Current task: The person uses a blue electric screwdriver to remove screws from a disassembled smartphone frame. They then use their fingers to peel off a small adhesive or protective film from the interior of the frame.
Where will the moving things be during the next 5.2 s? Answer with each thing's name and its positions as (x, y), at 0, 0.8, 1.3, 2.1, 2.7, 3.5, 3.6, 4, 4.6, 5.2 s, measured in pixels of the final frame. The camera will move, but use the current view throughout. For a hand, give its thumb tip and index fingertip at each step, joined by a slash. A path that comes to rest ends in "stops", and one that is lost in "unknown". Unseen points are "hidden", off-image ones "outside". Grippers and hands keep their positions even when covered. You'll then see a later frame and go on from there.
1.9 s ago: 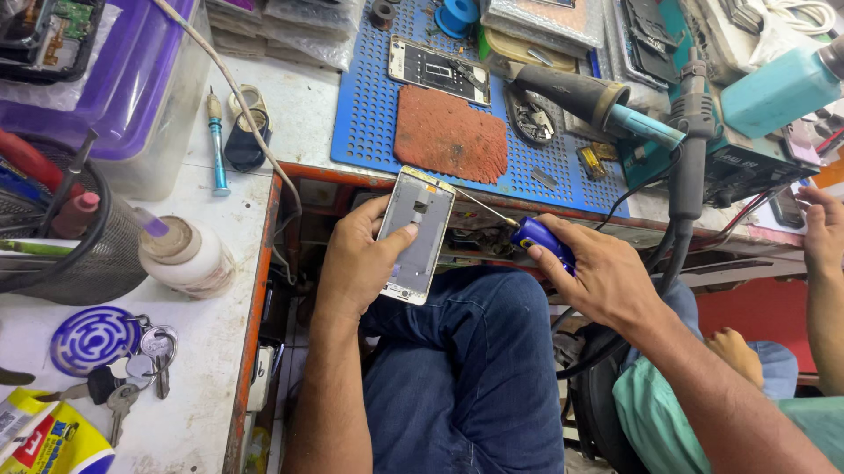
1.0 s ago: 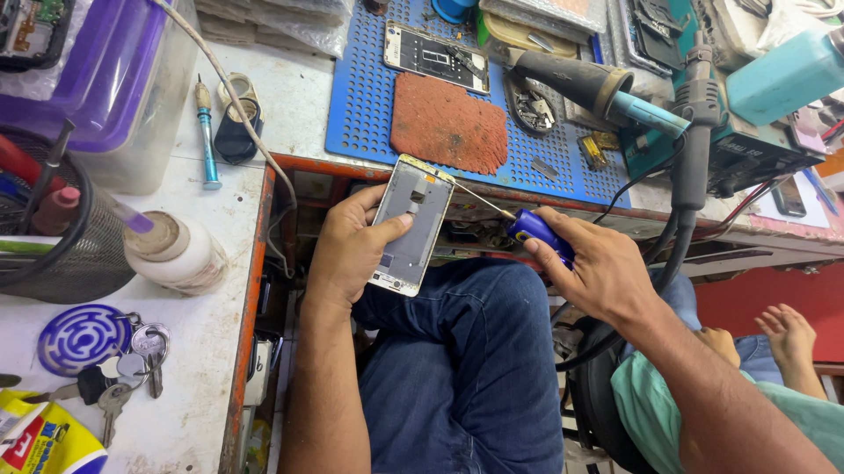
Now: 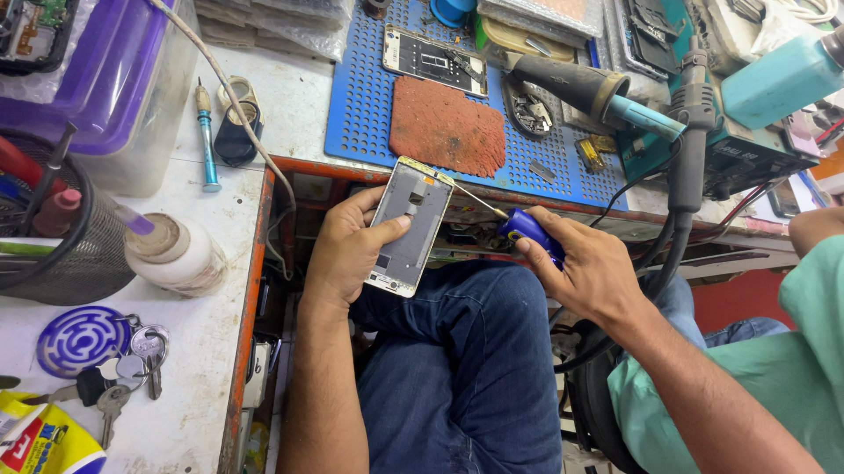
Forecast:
white and gray smartphone frame: (410, 226) (411, 226) (411, 226) (438, 216) (442, 211) stops
blue electric screwdriver: (534, 234) (522, 228) (513, 225) (500, 239) (485, 245) (474, 253) stops
left hand: (406, 220)/(411, 186) (407, 220)/(410, 186) (408, 219)/(411, 188) (438, 223)/(425, 196) (446, 245)/(434, 190) stops
right hand: (522, 246)/(534, 207) (511, 238)/(519, 200) (503, 235)/(516, 199) (490, 244)/(503, 217) (472, 251)/(489, 213) (461, 262)/(474, 219) stops

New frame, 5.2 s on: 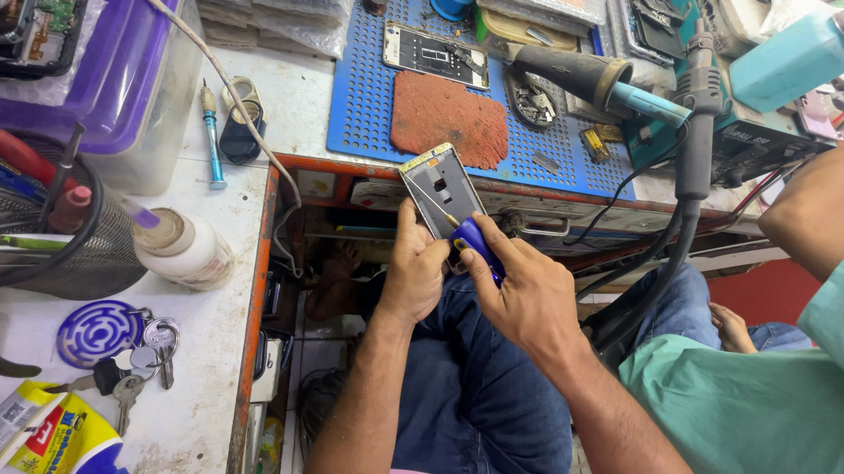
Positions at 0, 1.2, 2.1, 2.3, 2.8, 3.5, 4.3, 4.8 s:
white and gray smartphone frame: (447, 205) (446, 205) (448, 209) (450, 208) (449, 209) (452, 210) (438, 178) (445, 150)
blue electric screwdriver: (476, 245) (485, 241) (503, 236) (505, 235) (504, 235) (515, 234) (417, 230) (525, 273)
left hand: (448, 243)/(437, 188) (448, 243)/(435, 184) (449, 245)/(439, 190) (448, 246)/(436, 193) (452, 242)/(438, 184) (454, 242)/(441, 190) (433, 230)/(426, 193) (458, 190)/(430, 114)
right hand: (465, 255)/(476, 213) (474, 249)/(488, 208) (491, 239)/(507, 201) (493, 235)/(510, 198) (493, 236)/(510, 200) (514, 233)/(516, 203) (427, 242)/(393, 210) (536, 279)/(495, 246)

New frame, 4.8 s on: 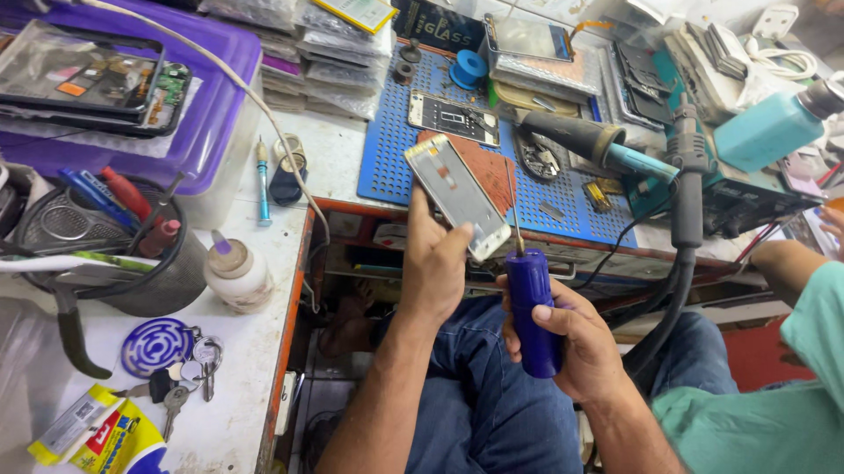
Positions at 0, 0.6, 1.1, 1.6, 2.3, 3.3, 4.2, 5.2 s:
white and gray smartphone frame: (458, 196) (443, 177) (450, 173) stops
blue electric screwdriver: (531, 305) (547, 336) (667, 427) outside (653, 438) (708, 460) (686, 436) (679, 426)
left hand: (470, 230)/(445, 165) (485, 221)/(425, 176) (563, 374)/(576, 351) (584, 428)/(589, 408) (560, 362)/(567, 337) (493, 300)/(500, 301) (559, 376)/(560, 376) (561, 367)/(561, 369)
right hand: (541, 310)/(504, 280) (538, 348)/(531, 319) (677, 466)/(645, 398) outside/(681, 453) (657, 465)/(658, 405) (710, 465)/(720, 428) (689, 439)/(679, 436) (679, 425)/(669, 417)

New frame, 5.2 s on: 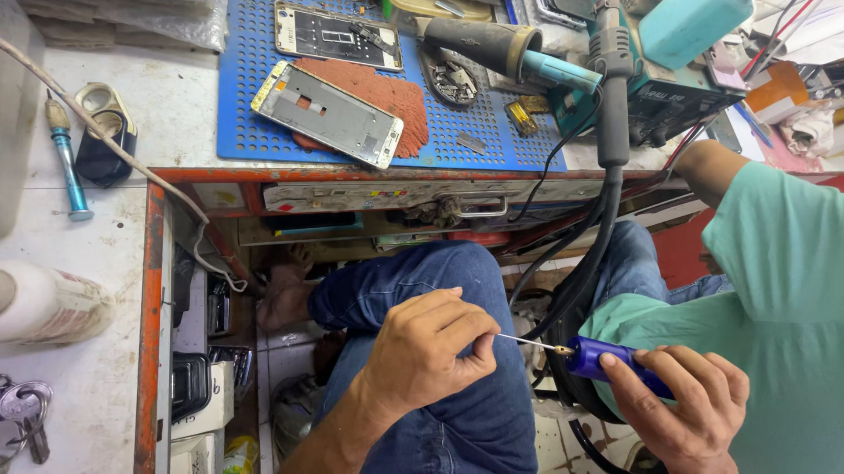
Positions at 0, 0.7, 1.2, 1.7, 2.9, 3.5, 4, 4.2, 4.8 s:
blue electric screwdriver: (615, 365) (600, 362) (559, 398) (524, 407) (543, 419) (543, 421) (547, 413) (539, 412) (540, 403)
left hand: (490, 327)/(489, 330) (442, 305)/(440, 297) (423, 289)/(406, 305) (458, 309)/(460, 311) (452, 336)/(454, 330) (452, 334)/(454, 331) (407, 300)/(406, 302) (427, 301)/(416, 309) (458, 342)/(452, 314)
right hand: (615, 362)/(604, 358) (599, 375)/(602, 344) (558, 424)/(538, 374) (539, 434)/(508, 405) (566, 439)/(525, 419) (573, 436)/(512, 424) (578, 427)/(518, 413) (549, 444)/(516, 401) (526, 427)/(531, 379)

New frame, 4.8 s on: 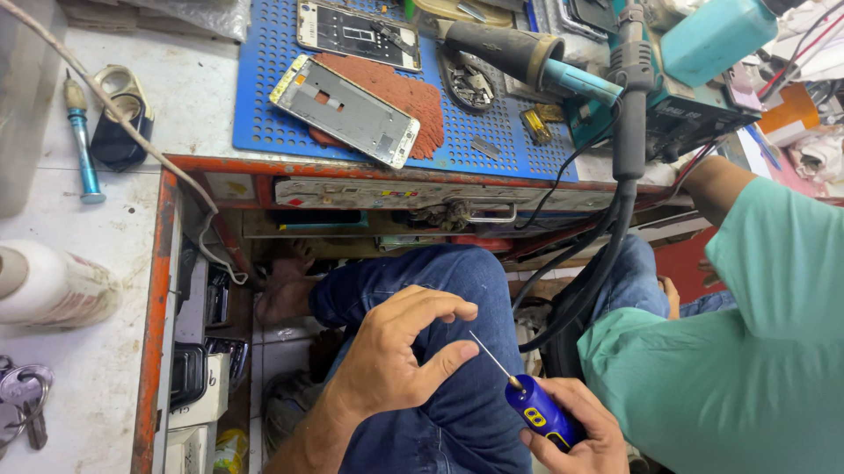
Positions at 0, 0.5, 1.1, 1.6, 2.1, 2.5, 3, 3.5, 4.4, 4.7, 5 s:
white and gray smartphone frame: (344, 111) (344, 111) (344, 111) (344, 111) (344, 111) (344, 111) (344, 111) (344, 111) (365, 103) (355, 101) (356, 103)
blue electric screwdriver: (541, 412) (533, 419) (525, 406) (507, 341) (524, 309) hidden hidden hidden hidden hidden hidden
small metal razor blade: (485, 147) (485, 147) (485, 147) (485, 147) (485, 147) (485, 147) (485, 147) (485, 147) (323, 70) (314, 78) (313, 83)
left hand: (468, 347)/(463, 318) (412, 291)/(422, 290) (410, 297)/(393, 294) (377, 270)/(360, 235) (395, 277)/(383, 248) (404, 280)/(392, 251) (350, 186)/(274, 112) (339, 146)/(276, 6) (354, 157)/(262, 21) (352, 156)/(258, 31) (350, 154)/(257, 32)
right hand: (525, 435)/(533, 387) (521, 442)/(528, 394) (514, 434)/(526, 387) (510, 353)/(496, 326) (514, 311)/(521, 291) (469, 206)/(471, 204) (478, 252)/(485, 239) (501, 195)/(500, 140) (328, 74)/(333, 61) (322, 78)/(324, 68) (320, 81)/(322, 72)

